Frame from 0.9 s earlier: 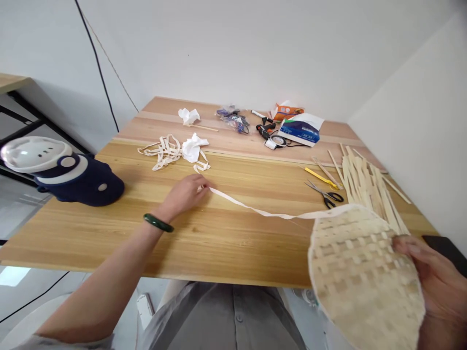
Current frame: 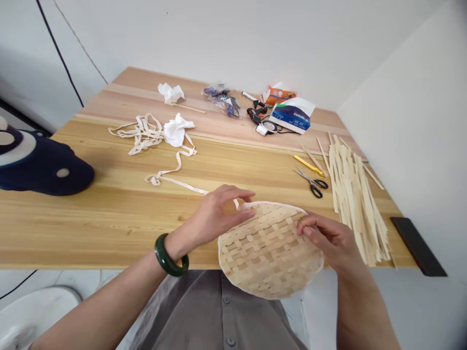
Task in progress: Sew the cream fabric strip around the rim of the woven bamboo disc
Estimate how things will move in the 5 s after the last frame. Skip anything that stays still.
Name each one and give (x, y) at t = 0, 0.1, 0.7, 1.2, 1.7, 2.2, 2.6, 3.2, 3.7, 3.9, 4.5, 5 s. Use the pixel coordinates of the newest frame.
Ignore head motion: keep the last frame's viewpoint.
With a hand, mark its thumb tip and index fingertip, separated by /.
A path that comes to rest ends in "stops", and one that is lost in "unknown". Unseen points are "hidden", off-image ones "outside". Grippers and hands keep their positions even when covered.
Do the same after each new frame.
woven bamboo disc: (270, 250) (269, 250) (237, 263) (241, 281) (229, 282) (232, 287) (236, 308) (230, 266) (234, 264) (235, 264) (244, 272) (232, 258)
cream fabric strip: (179, 182) (180, 183) (186, 190) (189, 200) (192, 203) (191, 205) (194, 205) (186, 195) (188, 194) (185, 194) (190, 184) (196, 181)
sewing needle with thread: hidden hidden (403, 192) (333, 200) (310, 212) (290, 222) hidden hidden hidden (231, 198) (283, 173) (354, 139)
left hand: (253, 211)/(254, 200) (251, 213)/(252, 207) (212, 234)/(219, 238) (215, 268)/(224, 267) (189, 275)/(200, 268) (194, 282)/(207, 271) (200, 314)/(213, 306) (208, 225)/(207, 221) (216, 211)/(217, 211) (214, 207)/(214, 211) (224, 194)/(226, 194) (209, 184)/(218, 198)
right hand: (301, 226)/(299, 238) (301, 227)/(299, 237) (386, 195)/(387, 195) (337, 199)/(334, 198) unknown

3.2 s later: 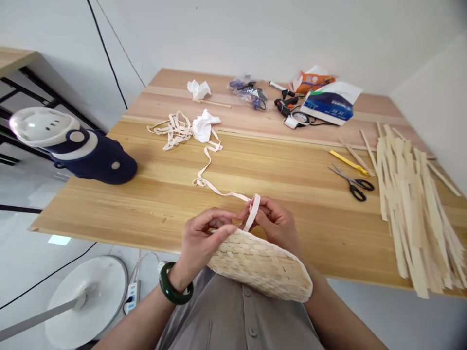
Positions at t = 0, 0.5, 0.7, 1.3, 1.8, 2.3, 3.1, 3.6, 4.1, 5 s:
woven bamboo disc: (259, 265) (263, 264) (264, 264) (276, 274) (260, 257) (252, 256) (260, 259) (280, 258) (298, 245) (238, 268)
cream fabric strip: (215, 190) (217, 188) (214, 188) (220, 179) (225, 176) (228, 177) (231, 177) (234, 181) (239, 179) (251, 172)
sewing needle with thread: hidden hidden (260, 195) (326, 170) (442, 127) (359, 179) (289, 224) (308, 214) (323, 204) (436, 179)
left hand: (236, 221)/(235, 217) (245, 207)/(244, 207) (243, 203)/(242, 207) (255, 191)/(256, 190) (238, 180)/(245, 194) (258, 213)/(255, 211) (264, 210)/(259, 217) (243, 205)/(241, 208) (226, 177)/(228, 178) (246, 208)/(252, 202)
right hand: (250, 207)/(245, 207) (238, 211)/(242, 217) (264, 194)/(259, 196) (240, 200)/(240, 201) (428, 116)/(417, 127) unknown

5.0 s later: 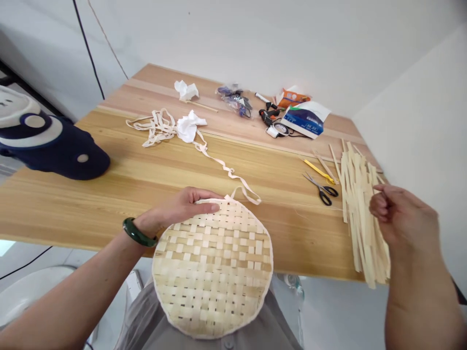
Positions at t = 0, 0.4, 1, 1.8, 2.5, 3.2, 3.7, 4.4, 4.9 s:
woven bamboo disc: (213, 267) (211, 270) (218, 260) (226, 261) (227, 263) (220, 265) (216, 267) (214, 270) (222, 289)
cream fabric strip: (232, 173) (238, 179) (240, 174) (242, 172) (242, 171) (244, 173) (249, 179) (250, 179) (255, 182)
sewing needle with thread: (378, 187) (353, 201) (257, 211) (260, 216) (255, 219) (256, 218) (281, 218) (305, 218) (201, 233)
left hand: (224, 208)/(231, 203) (221, 211)/(229, 206) (231, 212)/(237, 204) (244, 196)/(245, 207) (237, 202)/(238, 208) (239, 210)/(233, 217) (206, 210)/(205, 218) (191, 211)/(189, 218) (187, 225)/(190, 232)
right hand: (373, 183)/(376, 191) (357, 196)/(352, 205) (262, 215)/(257, 224) (261, 220)/(255, 226) (258, 225)/(251, 230) (265, 221)/(259, 226) unknown

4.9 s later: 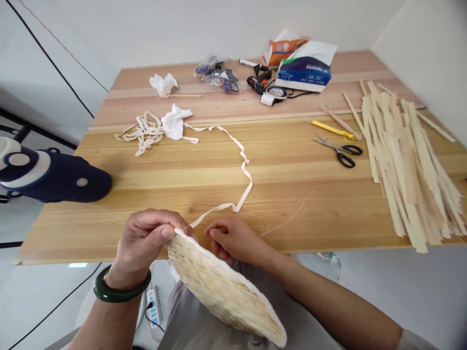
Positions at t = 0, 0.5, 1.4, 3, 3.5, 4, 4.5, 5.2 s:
woven bamboo disc: (225, 289) (219, 267) (222, 267) (213, 260) (228, 264) (229, 265) (232, 264) (233, 264)
cream fabric strip: (245, 163) (238, 154) (232, 154) (236, 157) (230, 156) (229, 158) (234, 156) (235, 156)
sewing needle with thread: (207, 228) (199, 194) hidden hidden hidden hidden hidden hidden
left hand: (174, 228)/(182, 234) (191, 206)/(197, 211) (199, 205)/(205, 208) (192, 201)/(194, 205) (221, 207)/(228, 212) (224, 206)/(231, 207) stops
right hand: (211, 234)/(208, 236) (201, 194)/(199, 197) (218, 218)/(212, 217) unknown

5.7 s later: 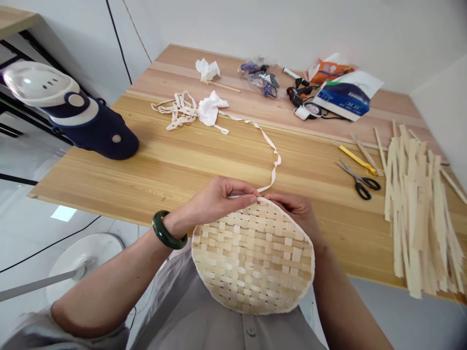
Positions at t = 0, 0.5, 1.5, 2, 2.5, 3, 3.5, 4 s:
woven bamboo disc: (252, 255) (252, 252) (241, 253) (228, 249) (237, 251) (233, 252) stops
sewing needle with thread: hidden hidden (354, 203) (303, 201) (274, 199) (255, 199) (255, 200) (251, 198)
left hand: (259, 198)/(261, 204) (259, 199)/(260, 206) (257, 195)/(251, 208) (238, 193)/(233, 204) (247, 195)/(240, 207) (248, 195)/(243, 207) (248, 196)/(246, 206) (246, 197)/(246, 206)
right hand: (263, 205)/(257, 199) (264, 198)/(264, 200) (332, 207)/(325, 210) unknown

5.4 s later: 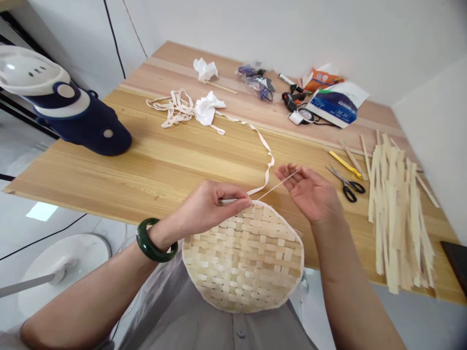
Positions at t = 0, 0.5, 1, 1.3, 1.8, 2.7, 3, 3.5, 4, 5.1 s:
sewing needle with thread: (295, 172) (403, 200) (355, 201) (283, 198) (268, 202) (271, 202) (270, 202) (268, 202) (269, 199) hidden
left hand: (253, 202)/(251, 210) (246, 196)/(243, 204) (252, 196)/(249, 206) (251, 195)/(250, 206) (254, 189)/(253, 203) (251, 184)/(255, 183) (256, 196)/(259, 198) (256, 198)/(256, 201) (257, 197)/(253, 199) (257, 200)/(257, 203)
right hand: (297, 169)/(296, 172) (402, 191)/(399, 209) (354, 200)/(355, 203) (291, 198)/(287, 201) (273, 208)/(269, 210) (275, 206)/(270, 210) (272, 206)/(268, 209) (271, 206)/(267, 209) (272, 201)/(269, 204) (267, 203)/(258, 205)

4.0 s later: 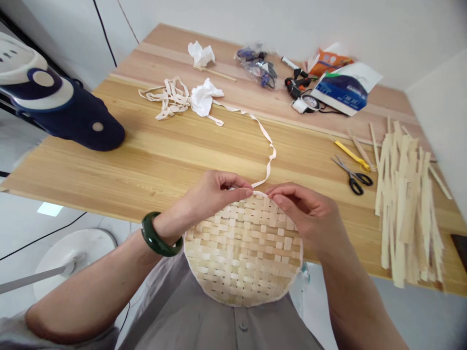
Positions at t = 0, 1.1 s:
right hand: (273, 196)/(269, 199) (267, 199)/(258, 200)

